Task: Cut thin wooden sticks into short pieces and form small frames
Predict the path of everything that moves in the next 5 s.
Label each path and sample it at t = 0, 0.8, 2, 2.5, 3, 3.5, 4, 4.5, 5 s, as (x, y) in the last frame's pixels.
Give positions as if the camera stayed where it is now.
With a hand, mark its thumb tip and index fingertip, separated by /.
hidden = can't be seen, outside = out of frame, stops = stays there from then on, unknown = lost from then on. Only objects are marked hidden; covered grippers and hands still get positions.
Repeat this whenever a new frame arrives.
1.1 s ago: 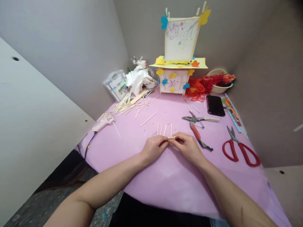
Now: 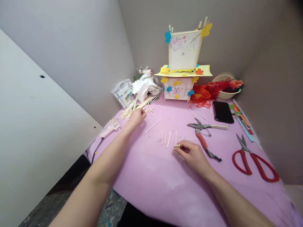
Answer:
left hand: (145, 116)/(146, 117) (174, 151)/(177, 150) (164, 108)/(164, 110) (173, 151)/(174, 150) (174, 151)/(176, 150) (173, 151)/(175, 150) (176, 153)/(178, 154) (178, 154)/(178, 156) (179, 155)/(180, 158)

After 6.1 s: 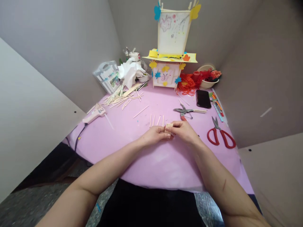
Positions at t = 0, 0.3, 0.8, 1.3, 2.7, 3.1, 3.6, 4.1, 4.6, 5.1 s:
bundle of short wooden sticks: (169, 129) (169, 132) (169, 131) (169, 126) (163, 129) (163, 130) (163, 129) (163, 130) (161, 131) (161, 129)
left hand: (172, 136)/(174, 136) (175, 136)/(175, 137) (176, 135)/(176, 137) (172, 131)/(173, 134) (167, 133)/(158, 114) (165, 133)/(160, 116) (165, 133)/(162, 117) (167, 133)/(169, 132) (165, 132)/(168, 131) (168, 131)/(170, 132)
right hand: (166, 128)/(168, 131) (167, 128)/(168, 131) (167, 126)/(165, 127) (167, 126)/(164, 129) (161, 130)/(158, 129) (161, 132)/(158, 126) (161, 130)/(159, 129) (161, 130)/(159, 130) (161, 131)/(159, 130) (161, 126)/(160, 127)

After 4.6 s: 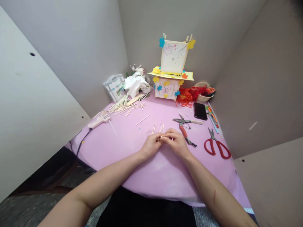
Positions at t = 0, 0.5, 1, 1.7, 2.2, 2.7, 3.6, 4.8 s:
bundle of short wooden sticks: (162, 138) (163, 136) (157, 131) (151, 124) (155, 133) (137, 163) (108, 200) (95, 219)
red-handled pruning shears: (183, 124) (183, 124) (182, 123) (168, 149) (146, 159) (164, 156) (137, 191) (121, 206)
left hand: (165, 140)/(168, 139) (168, 138)/(171, 140) (162, 134)/(162, 135) (155, 123)/(156, 124) (159, 133)/(160, 134) (141, 167)/(143, 168) (108, 211)/(111, 214) outside
right hand: (162, 137)/(160, 137) (163, 133)/(162, 134) (178, 129)/(185, 126) (174, 167)/(182, 171) (150, 180)/(142, 154) (178, 174)/(164, 155) (158, 196)/(140, 179) (141, 207)/(131, 204)

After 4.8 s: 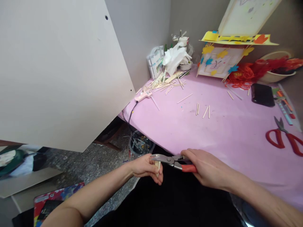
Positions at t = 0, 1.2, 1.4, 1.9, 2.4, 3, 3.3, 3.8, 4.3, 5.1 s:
bundle of short wooden sticks: (158, 165) (217, 114) (222, 113) (217, 115) (221, 115) (219, 115) (220, 115) (217, 116) (217, 116) (221, 116)
red-handled pruning shears: (175, 163) (239, 107) (243, 105) stops
thin wooden stick: hidden hidden hidden hidden hidden (231, 83) (235, 104) (223, 119) (221, 118) hidden
left hand: (160, 172)/(160, 174) (225, 117)/(222, 118) (227, 116)/(228, 117) (223, 118)/(225, 121) (218, 118)/(219, 103) (222, 118)/(225, 120) (222, 119)/(225, 120) (221, 119)/(222, 120) (222, 119)/(224, 119) (224, 119)/(225, 120)
right hand: (194, 168)/(185, 164) (234, 114)/(252, 112) (238, 108)/(239, 103) (223, 114)/(219, 113) (222, 115)/(218, 114) (231, 87)/(231, 89) (234, 106)/(233, 105) (226, 119)/(224, 120) (220, 120)/(218, 122) (229, 118)/(229, 114)

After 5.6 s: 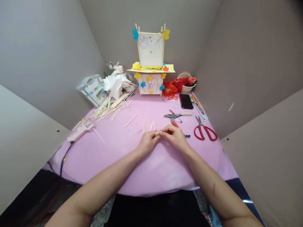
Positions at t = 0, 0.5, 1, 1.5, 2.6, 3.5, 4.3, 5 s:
red-handled pruning shears: (174, 118) (174, 118) (174, 118) (174, 118) (174, 120) (164, 147) stops
left hand: (161, 137)/(164, 137) (162, 136)/(164, 136) (158, 132)/(159, 130) (154, 131)/(156, 129) (158, 136)/(161, 135) (157, 136)/(159, 140) stops
right hand: (161, 133)/(161, 133) (170, 126)/(170, 120) (177, 127)/(175, 125) (173, 128)/(176, 118) (175, 126)/(181, 118) (166, 160)/(172, 149) (167, 159)/(172, 152) (167, 156)/(171, 153)

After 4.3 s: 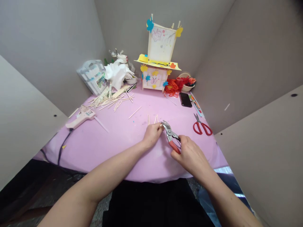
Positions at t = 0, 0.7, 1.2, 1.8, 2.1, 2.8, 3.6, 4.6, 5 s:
red-handled pruning shears: (171, 136) (172, 135) (173, 135) (174, 135) (176, 130) (179, 118) (168, 109) stops
left hand: (162, 127)/(164, 132) (164, 127)/(165, 132) (165, 127)/(165, 132) (165, 127)/(166, 130) (165, 128)/(166, 130) (164, 128)/(166, 128) stops
right hand: (174, 147)/(178, 142) (173, 146)/(177, 143) (177, 142)/(178, 140) (179, 141)/(180, 139) (180, 139)/(180, 134) (179, 124)/(183, 121) (178, 97)/(179, 97) (166, 128)/(165, 129) (166, 128)/(164, 129)

